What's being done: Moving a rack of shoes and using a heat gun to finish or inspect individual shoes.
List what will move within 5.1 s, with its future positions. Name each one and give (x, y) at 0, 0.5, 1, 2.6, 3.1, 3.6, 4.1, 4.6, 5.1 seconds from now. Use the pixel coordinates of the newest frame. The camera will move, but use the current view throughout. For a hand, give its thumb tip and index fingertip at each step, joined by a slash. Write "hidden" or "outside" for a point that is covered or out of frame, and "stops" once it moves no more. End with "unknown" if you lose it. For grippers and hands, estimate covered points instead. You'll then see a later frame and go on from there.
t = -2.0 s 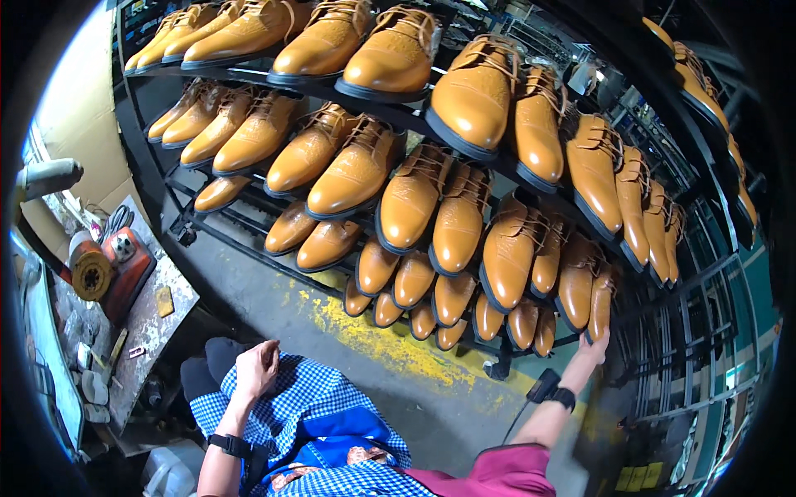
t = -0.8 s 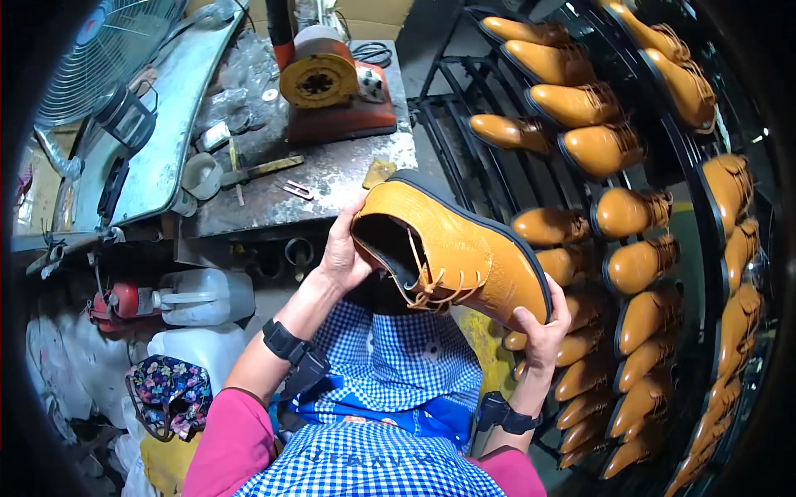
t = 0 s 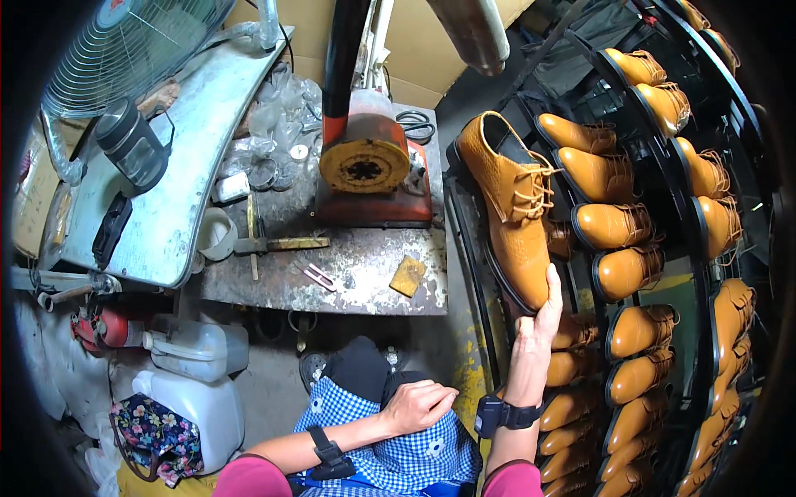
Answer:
tan leather lace-up shoe: (507, 211) (486, 149) (487, 145) (540, 389) outside outside stops
tan leather lace-up shoe: outside outside outside outside outside outside outside (599, 494) (547, 323)
left hand: (450, 398)/(453, 394) (444, 395)/(448, 392) (443, 394)/(446, 390) (409, 326)/(420, 322) (459, 384)/(454, 370) (450, 374)/(445, 363) (453, 381)/(448, 371) (473, 398)/(472, 389) (460, 415)/(463, 407)
right hand: (551, 268)/(538, 259) (532, 196)/(514, 197) (531, 196)/(513, 197) (567, 441)/(571, 409) outside outside outside outside (554, 365)/(583, 348)

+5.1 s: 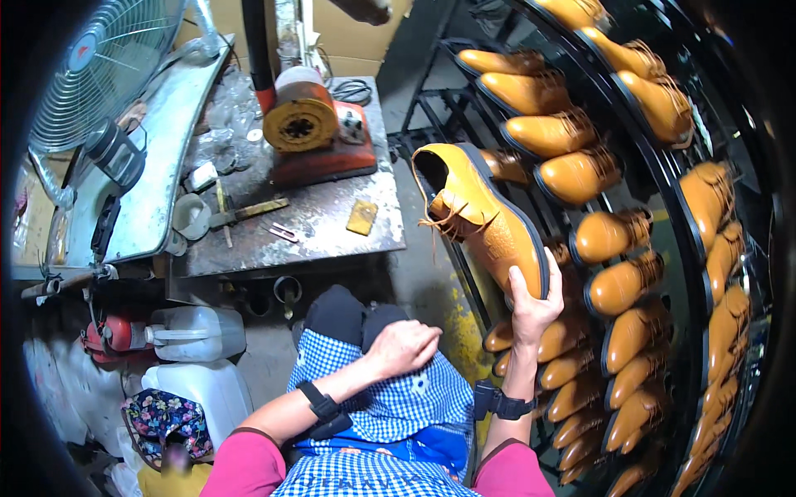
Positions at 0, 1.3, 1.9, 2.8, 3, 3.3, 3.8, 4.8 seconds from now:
tan leather lace-up shoe: (489, 224) (426, 107) (424, 76) (449, 183) (550, 299) (612, 485) (633, 457) (634, 466)
tan leather lace-up shoe: (641, 427) (641, 427) (641, 427) (641, 427) (641, 427) (641, 427) (641, 427) (605, 460)
left hand: (435, 344)/(436, 335) (428, 338)/(429, 329) (427, 336)/(424, 333) (416, 329)/(419, 324) (414, 321)/(418, 318) (422, 321)/(425, 316) (419, 318)/(422, 313) (436, 335)/(439, 329)
right hand: (513, 271)/(542, 250) (477, 143)/(459, 145) (453, 113)/(436, 112) (503, 237)/(490, 225) (579, 385)/(579, 358) outside (618, 482)/(613, 494) (574, 488)/(583, 473)

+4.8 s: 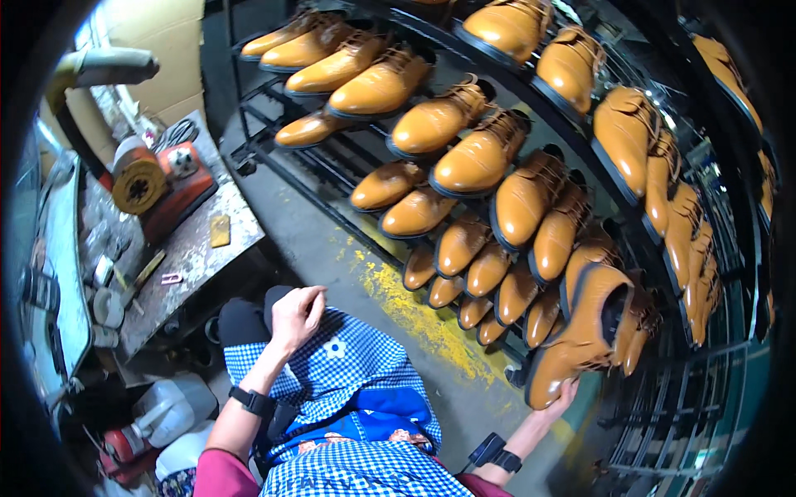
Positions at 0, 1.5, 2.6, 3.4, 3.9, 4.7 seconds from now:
tan leather lace-up shoe: (582, 338) (254, 155) (209, 95) (308, 188) (434, 237) (610, 319)
left hand: (321, 297)/(322, 291) (296, 293)/(291, 281) (288, 294)/(287, 287) (288, 293)/(288, 288) (285, 289)/(288, 284) (278, 284)/(282, 280)
right hand: (570, 381)/(573, 361) (277, 179)/(289, 152) (230, 94)/(221, 104) (350, 254)/(384, 200) (474, 312)/(505, 262) (609, 343)/(613, 335)

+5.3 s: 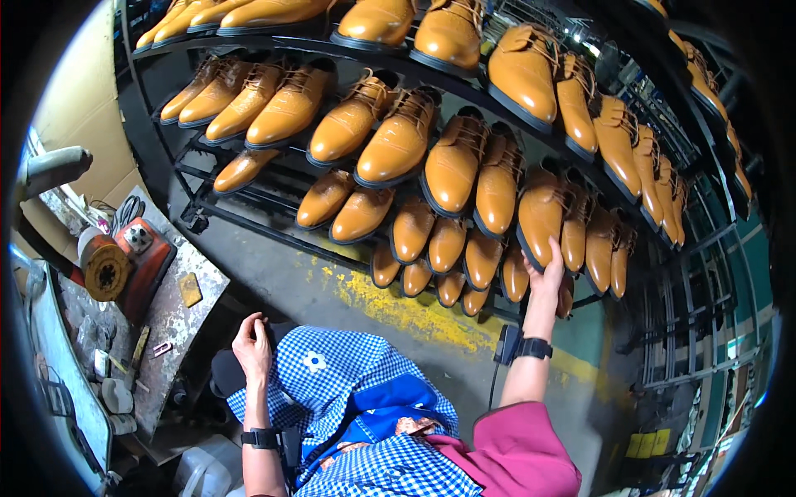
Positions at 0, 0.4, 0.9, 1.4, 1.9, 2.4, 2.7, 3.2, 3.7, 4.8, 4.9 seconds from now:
tan leather lace-up shoe: (540, 217) (521, 253) (217, 209) (142, 187) (118, 165) (121, 187) (142, 219) (179, 226) (213, 217) (128, 188) (135, 183)
right hand: (553, 240)/(540, 240) (523, 311)/(509, 293) (280, 219)/(273, 219) (167, 181)/(169, 184) (133, 156)/(131, 163) (144, 177)/(145, 181) (181, 237)/(188, 191) (245, 256)/(249, 207) (270, 229)/(274, 192) (163, 181)/(161, 176) (171, 178)/(169, 176)

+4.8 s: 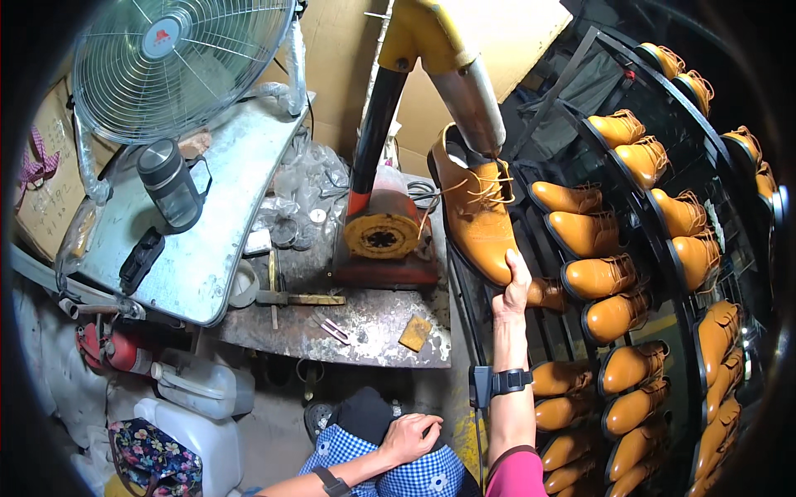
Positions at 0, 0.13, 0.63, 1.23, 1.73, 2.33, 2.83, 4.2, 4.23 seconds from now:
tan leather lace-up shoe: (476, 209) (480, 210) (494, 248) (619, 494) outside outside stops
tan leather lace-up shoe: (632, 476) (632, 476) (632, 476) (632, 476) (632, 476) (632, 477) outside (488, 233) (487, 228)
right hand: (511, 253)/(506, 240) (514, 257)/(506, 245) (529, 300)/(516, 289) outside outside (627, 489)/(614, 486) outside (508, 273)/(490, 263) (507, 267)/(489, 258)

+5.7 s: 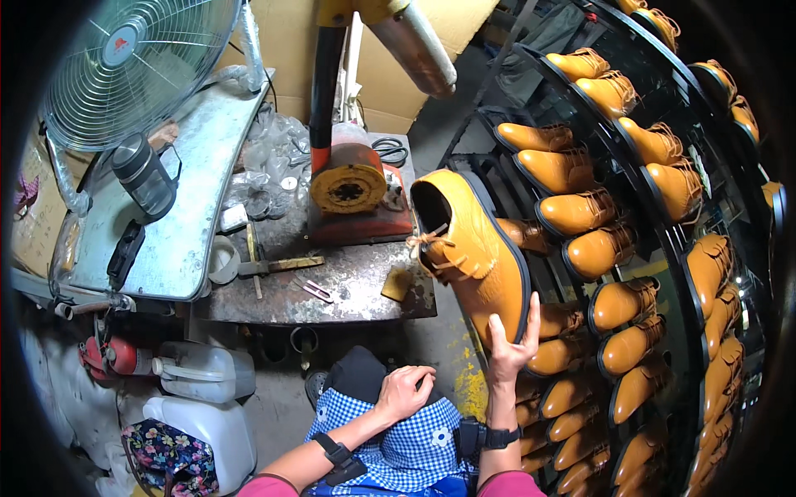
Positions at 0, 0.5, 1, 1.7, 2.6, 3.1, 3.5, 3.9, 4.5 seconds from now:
tan leather lace-up shoe: (475, 255) (590, 390) (636, 452) (640, 416) stops
tan leather lace-up shoe: (638, 389) (638, 389) (638, 389) (635, 389) (499, 251) (453, 158) (454, 134) (445, 147) (449, 136)
right hand: (495, 319)/(532, 295) (585, 460)/(592, 434) (619, 481)/(624, 476) (629, 407)/(620, 404) (525, 299)/(509, 291) (479, 188)/(458, 183) (478, 154)/(455, 148) (472, 170)/(455, 168) (462, 170)/(493, 147)

